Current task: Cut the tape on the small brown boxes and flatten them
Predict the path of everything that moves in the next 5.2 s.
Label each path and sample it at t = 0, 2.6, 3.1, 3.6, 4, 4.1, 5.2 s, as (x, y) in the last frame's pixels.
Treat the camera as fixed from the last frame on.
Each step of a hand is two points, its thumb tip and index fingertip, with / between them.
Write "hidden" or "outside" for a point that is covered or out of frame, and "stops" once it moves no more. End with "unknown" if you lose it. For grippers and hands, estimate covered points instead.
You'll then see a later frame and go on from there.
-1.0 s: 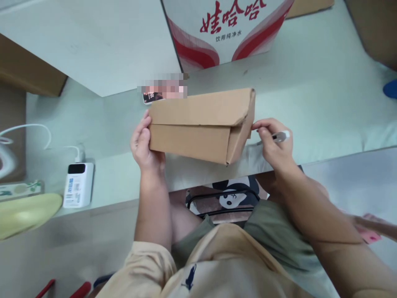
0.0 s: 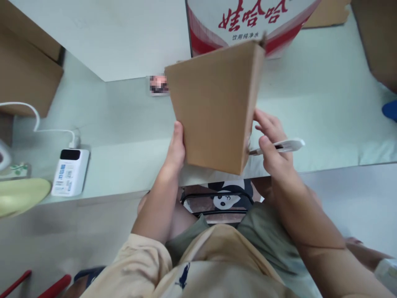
small brown cardboard box: (214, 108) (218, 129) (215, 130) (193, 123) (210, 119) (210, 114) (212, 131)
white utility knife: (282, 147) (324, 145) (270, 140) (252, 145) (269, 146) (259, 145) (295, 139)
left hand: (173, 121)/(194, 117) (206, 153)/(210, 126) (198, 155)/(210, 131) (145, 142)/(162, 134) (168, 131)/(170, 129) (171, 127)/(171, 125) (176, 128)/(172, 134)
right hand: (260, 141)/(254, 112) (371, 142)/(286, 125) (256, 132)/(251, 126) (239, 140)/(237, 139) (248, 165)/(258, 133) (235, 160)/(257, 136) (272, 135)/(278, 131)

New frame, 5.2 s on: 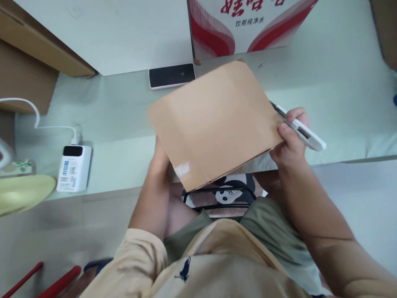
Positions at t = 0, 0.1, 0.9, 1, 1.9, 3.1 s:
small brown cardboard box: (214, 124) (214, 125) (209, 112) (215, 108) outside hidden
small brown cardboard box: (48, 46) (48, 46) (48, 46) (48, 46) (48, 46) (7, 52)
white utility knife: (301, 130) (300, 127) (294, 127) (329, 133) outside outside
left hand: (177, 122)/(173, 128) (175, 121)/(171, 128) (161, 111)/(167, 112) (165, 112)/(167, 111) (165, 109)/(171, 118) (89, 142)/(68, 142)
right hand: (277, 126)/(283, 123) (279, 126)/(285, 124) (275, 119)/(274, 115) (303, 117)/(281, 118) (394, 24)/(376, 27) outside

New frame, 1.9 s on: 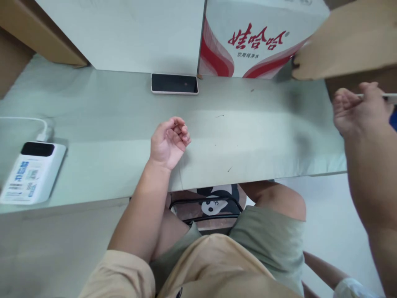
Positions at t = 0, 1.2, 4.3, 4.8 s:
small brown cardboard box: (47, 35) outside (236, 125) (234, 134)
white utility knife: (380, 96) outside hidden (292, 152)
left hand: (175, 115)/(180, 124) (79, 140)/(52, 137) (199, 147)/(184, 110) (206, 144)/(200, 122)
right hand: (347, 82)/(336, 81) outside unknown

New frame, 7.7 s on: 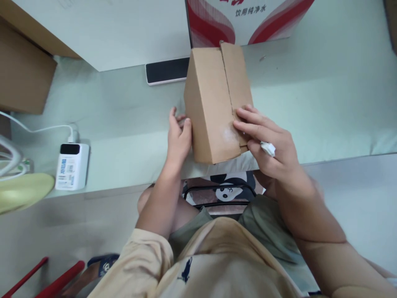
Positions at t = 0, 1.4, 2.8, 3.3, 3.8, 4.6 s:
small brown cardboard box: (218, 103) (200, 119) (205, 120) (183, 124) (194, 116) (213, 106)
white utility knife: (267, 148) (293, 169) (324, 141) (256, 136) (258, 134) (280, 125)
left hand: (188, 115)/(180, 105) (185, 131)/(184, 109) (186, 127)/(182, 111) (155, 138)/(165, 120) (159, 125)/(163, 122) (170, 120)/(176, 117)
right hand: (248, 146)/(229, 127) (285, 176)/(255, 152) (356, 169)/(295, 117) (245, 132)/(239, 127) (243, 143)/(249, 132) (246, 147)/(270, 121)

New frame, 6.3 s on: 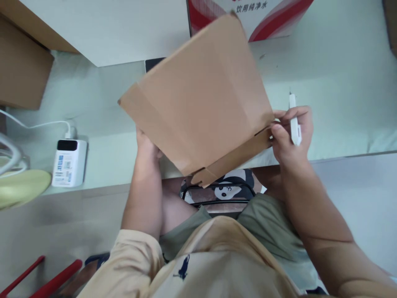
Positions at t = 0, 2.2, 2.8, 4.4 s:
small brown cardboard box: (198, 103) outside hidden hidden
small brown cardboard box: (43, 29) (43, 29) (43, 29) (4, 32)
white utility knife: (295, 123) outside (283, 92) outside
left hand: (156, 114)/(155, 116) (153, 97)/(166, 109) (121, 99)/(146, 113) (53, 134)/(61, 139)
right hand: (274, 126)/(284, 120) outside (265, 74)/(257, 82) outside

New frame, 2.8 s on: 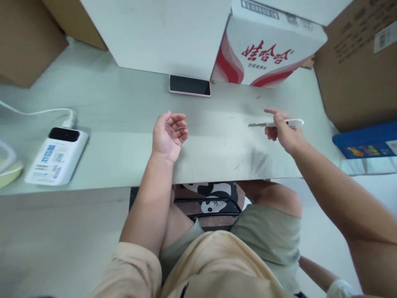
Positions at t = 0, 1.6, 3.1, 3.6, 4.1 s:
small brown cardboard box: (78, 22) (45, 15) (222, 126) (222, 125) (222, 129)
white utility knife: (282, 123) outside (286, 145) (286, 144) (283, 150)
left hand: (165, 102)/(181, 117) (79, 118)/(90, 125) (175, 120)/(187, 138) (167, 132)/(186, 149) (167, 132)/(190, 149)
right hand: (274, 110)/(262, 113) (33, 17)/(24, 13) (272, 140)/(277, 118) (276, 149)/(275, 119) (287, 150)/(252, 137)

